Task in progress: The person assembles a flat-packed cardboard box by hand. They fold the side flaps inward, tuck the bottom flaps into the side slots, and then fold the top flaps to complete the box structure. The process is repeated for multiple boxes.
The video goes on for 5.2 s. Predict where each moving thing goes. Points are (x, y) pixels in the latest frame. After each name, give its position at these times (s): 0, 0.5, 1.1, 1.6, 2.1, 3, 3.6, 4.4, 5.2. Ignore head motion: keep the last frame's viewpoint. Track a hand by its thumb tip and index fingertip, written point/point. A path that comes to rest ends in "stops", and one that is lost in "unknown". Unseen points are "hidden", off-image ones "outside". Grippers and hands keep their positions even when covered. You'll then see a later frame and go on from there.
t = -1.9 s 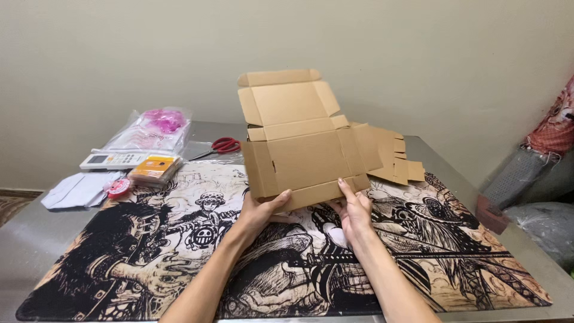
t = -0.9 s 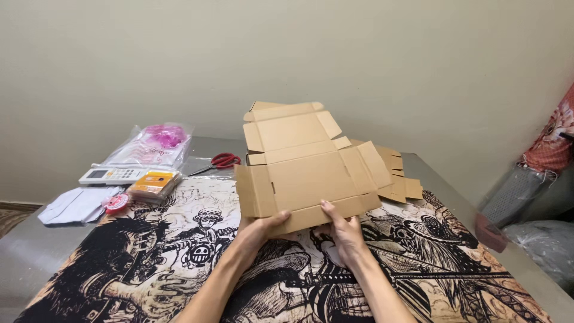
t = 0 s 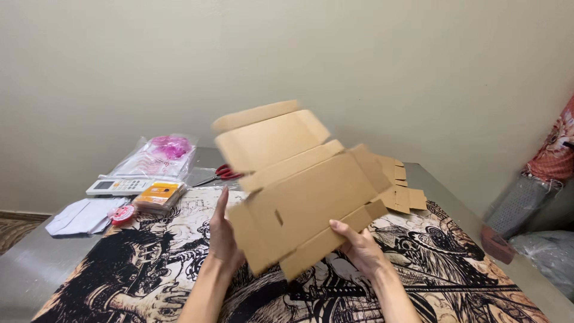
unfolded brown cardboard box blank: (298, 177) (275, 173) (262, 172) (269, 177) (268, 179) (276, 160) (295, 159) (308, 161) (312, 157)
left hand: (223, 190)/(258, 198) (266, 211)/(267, 206) (271, 207)/(273, 213) (280, 215)/(278, 225) (285, 219)/(280, 225) (252, 200)/(256, 200) (250, 201)/(251, 194) (261, 208)/(256, 201) (272, 218)/(264, 210)
right hand: (336, 224)/(340, 217) (322, 221)/(322, 222) (319, 223)/(336, 239) (313, 223)/(318, 227) (312, 224)/(320, 217) (325, 219)/(327, 218) (356, 210)/(356, 208) (353, 215)/(363, 215) (350, 209)/(347, 210)

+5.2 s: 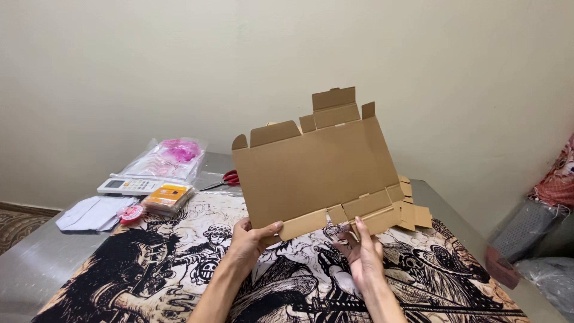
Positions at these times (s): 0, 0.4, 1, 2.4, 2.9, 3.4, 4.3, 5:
unfolded brown cardboard box blank: (323, 168) (327, 171) (340, 187) (341, 181) (347, 180) (330, 181) (320, 161) (313, 152)
left hand: (281, 225)/(273, 216) (286, 229)/(277, 219) (300, 247)/(296, 229) (309, 248)/(312, 250) (308, 245)/(311, 247) (290, 225)/(288, 220) (276, 218)/(272, 211) (284, 220)/(280, 215)
right hand: (358, 221)/(355, 222) (349, 219)/(352, 216) (352, 220)/(353, 220) (348, 226)/(354, 224) (339, 226)/(343, 220) (327, 233)/(330, 230) (322, 234)/(323, 231) (332, 231)/(332, 230)

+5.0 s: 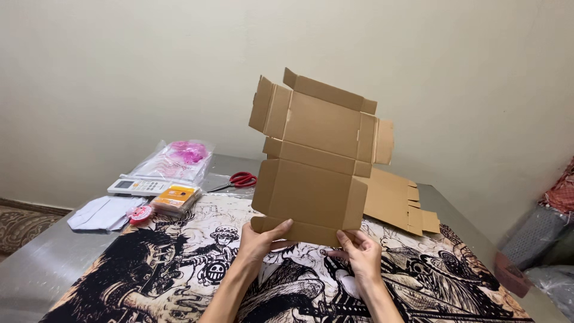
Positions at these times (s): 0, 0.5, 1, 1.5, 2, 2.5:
unfolded brown cardboard box blank: (320, 155) (319, 154) (323, 157) (324, 165) (322, 164) (307, 181)
left hand: (291, 223)/(287, 218) (284, 217)/(273, 217) (289, 220)/(296, 225) (295, 230)/(290, 222) (292, 224)/(283, 218) (303, 238)/(294, 228)
right hand: (338, 235)/(339, 233) (349, 229)/(349, 227) (359, 228)/(359, 226) (355, 226)/(360, 229) (340, 233)/(347, 228) (351, 230)/(353, 229)

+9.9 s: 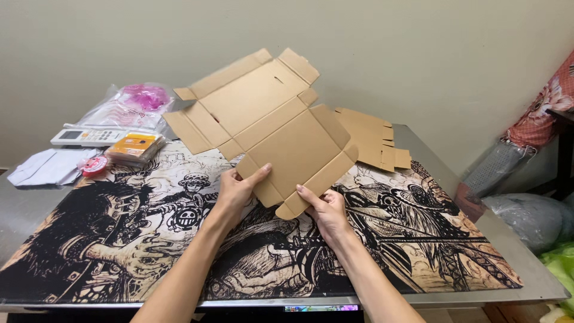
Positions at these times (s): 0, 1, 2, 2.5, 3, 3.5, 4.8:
unfolded brown cardboard box blank: (269, 120) (278, 114) (281, 109) (316, 105) (281, 129) (304, 137) (306, 152)
left hand: (273, 166)/(268, 167) (265, 164)/(258, 156) (219, 143)/(239, 136) (251, 171)/(255, 156) (175, 144)/(211, 139) (239, 159)/(238, 147) (268, 194)/(257, 172)
right hand: (298, 187)/(301, 185) (289, 191)/(296, 186) (307, 182)/(309, 181) (336, 175)/(339, 174) (335, 178)/(344, 174) (368, 178)/(372, 185) (381, 182)/(379, 185)

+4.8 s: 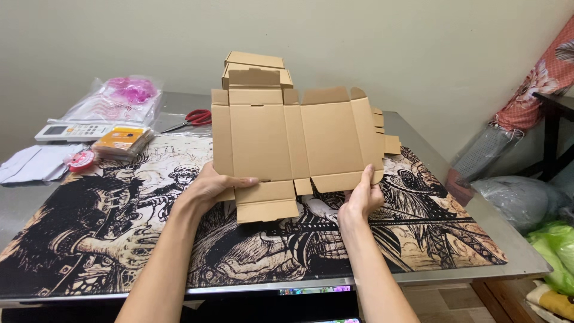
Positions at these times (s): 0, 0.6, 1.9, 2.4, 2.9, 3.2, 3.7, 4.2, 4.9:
unfolded brown cardboard box blank: (295, 140) (292, 129) (301, 119) (286, 105) (281, 101) (281, 97) (272, 91) (271, 88) (279, 91)
left hand: (257, 182)/(246, 162) (257, 178)/(244, 159) (275, 173)/(270, 162) (273, 164)/(263, 156) (278, 176)/(263, 160) (275, 172)/(263, 157) (265, 164)/(257, 155) (261, 159)/(254, 154) (246, 150)/(238, 145)
right hand: (371, 168)/(368, 171) (334, 159)/(339, 166) (298, 173)/(304, 170) (299, 169)/(304, 164) (306, 166)/(312, 162) (297, 171)/(302, 167) (288, 174)/(294, 173) (293, 173)/(300, 167) (299, 167)/(309, 159)

